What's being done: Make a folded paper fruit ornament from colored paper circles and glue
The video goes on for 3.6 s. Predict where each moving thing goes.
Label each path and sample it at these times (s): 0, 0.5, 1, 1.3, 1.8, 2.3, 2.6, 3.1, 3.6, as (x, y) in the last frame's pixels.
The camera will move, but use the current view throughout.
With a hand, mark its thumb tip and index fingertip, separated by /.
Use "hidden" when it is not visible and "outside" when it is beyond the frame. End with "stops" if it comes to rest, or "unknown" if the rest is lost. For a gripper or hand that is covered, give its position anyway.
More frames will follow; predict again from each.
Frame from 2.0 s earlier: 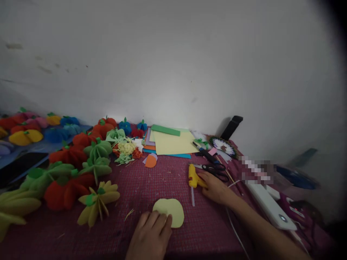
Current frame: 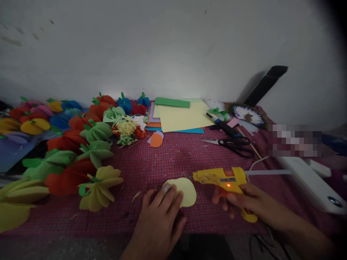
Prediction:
yellow hot glue gun: (225, 179) (232, 184) (235, 182) (232, 182) (235, 183) (230, 183) (217, 180) (211, 177) (205, 177)
left hand: (183, 216)/(185, 195) (177, 219)/(184, 194) (173, 198)/(172, 183) (175, 195)/(169, 179) (176, 196)/(169, 181) (183, 209)/(186, 194) (179, 208)/(183, 194) (179, 208)/(185, 190) (180, 213)/(181, 198)
right hand: (225, 196)/(216, 200) (231, 201)/(218, 202) (232, 197)/(220, 196) (230, 198)/(218, 196) (231, 198)/(219, 198) (226, 198)/(214, 197) (218, 199)/(209, 198) (212, 193)/(206, 193) (207, 192)/(205, 195)

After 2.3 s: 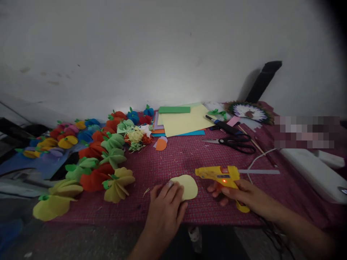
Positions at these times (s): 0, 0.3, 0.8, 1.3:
yellow hot glue gun: (222, 175) (211, 173) (208, 171) (203, 172)
right hand: (220, 188)/(212, 190) (212, 188)/(207, 190) (207, 184)/(204, 186) (203, 184)/(204, 188)

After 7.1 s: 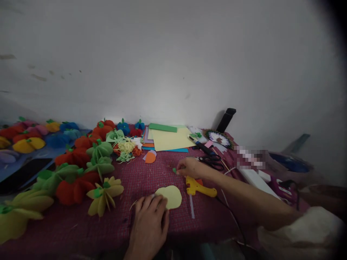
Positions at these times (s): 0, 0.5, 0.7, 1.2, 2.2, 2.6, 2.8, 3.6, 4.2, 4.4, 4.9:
yellow hot glue gun: (194, 187) (194, 187) (194, 187) (194, 187) (193, 184) (207, 181) (200, 182) (186, 182) stops
green paper leaf: (175, 170) (179, 205) (169, 209) (173, 225) hidden hidden hidden hidden hidden hidden hidden
left hand: (167, 210)/(171, 202) (169, 214)/(172, 202) (173, 214)/(176, 214) (169, 227)/(173, 228) (157, 210)/(164, 201) (158, 211)/(164, 208) (159, 216)/(166, 215) (162, 218)/(165, 215) stops
right hand: (179, 173)/(180, 174) (178, 192)/(169, 183) (172, 201)/(165, 186) (177, 225)/(171, 224) (204, 193)/(193, 179) (207, 191)/(200, 179) (204, 194)/(197, 190) (184, 188)/(188, 200) stops

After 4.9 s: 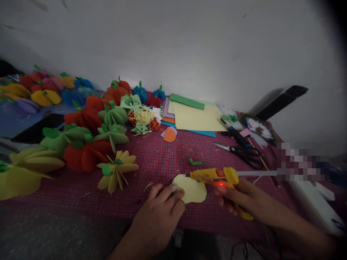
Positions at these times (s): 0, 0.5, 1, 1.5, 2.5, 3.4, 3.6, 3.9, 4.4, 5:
yellow hot glue gun: (219, 178) (221, 178) (220, 177) (215, 177) (216, 178) (217, 179) (215, 177) (218, 182) (265, 204) (238, 180)
left hand: (181, 210)/(183, 206) (181, 209)/(183, 206) (181, 209)/(183, 207) (181, 209)/(183, 206) (181, 209)/(183, 206) (179, 208)/(183, 207) (180, 208)/(184, 207) (180, 209)/(184, 208) (182, 213)/(188, 213) (173, 197)/(170, 196)
right hand: (215, 187)/(220, 202) (220, 188)/(222, 201) (218, 188)/(221, 201) (214, 187)/(216, 200) (213, 189)/(218, 202) (213, 191)/(218, 202) (211, 189)/(216, 201) (214, 195)/(218, 207) (247, 214)/(238, 192) (235, 186)/(231, 170)

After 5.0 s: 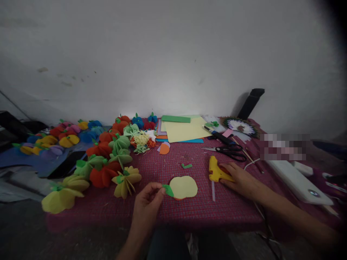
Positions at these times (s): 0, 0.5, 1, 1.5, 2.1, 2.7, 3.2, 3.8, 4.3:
green paper leaf: (169, 191) (180, 185) (180, 173) (178, 172) stops
left hand: (165, 189)/(164, 191) (177, 183)/(178, 187) (172, 172)/(173, 173) (173, 183)/(178, 179) (173, 184)/(180, 177) (173, 185)/(181, 177) (173, 185)/(181, 178) (173, 185)/(181, 179) (173, 185)/(178, 178)
right hand: (221, 179)/(216, 166) (192, 181)/(189, 177) (182, 171)/(181, 174) (177, 171)/(179, 173) (177, 171)/(179, 173) (178, 171)/(179, 174) (178, 171)/(179, 175) (183, 167)/(179, 168) (185, 176)/(179, 179)

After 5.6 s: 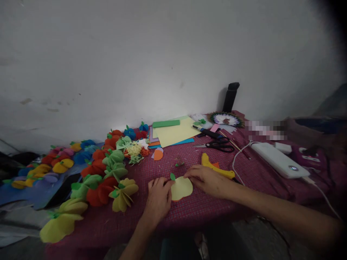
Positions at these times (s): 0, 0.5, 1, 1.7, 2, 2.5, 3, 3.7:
crumpled white tissue: (143, 144) (143, 144) (143, 144) (143, 144) (143, 144) (143, 144) (144, 139) (162, 173)
left hand: (169, 189)/(176, 184) (168, 189)/(174, 182) (169, 189)/(173, 183) (161, 182)/(165, 180) (161, 182)/(164, 178) (161, 183)/(164, 178) (162, 185)/(165, 180) (158, 176)/(160, 172)
right hand: (191, 178)/(184, 179) (184, 181)/(176, 179) (181, 181)/(174, 180) (185, 168)/(181, 173) (181, 174)/(184, 174) (152, 149)/(153, 148) (141, 136)/(142, 133) (162, 172)/(159, 175)

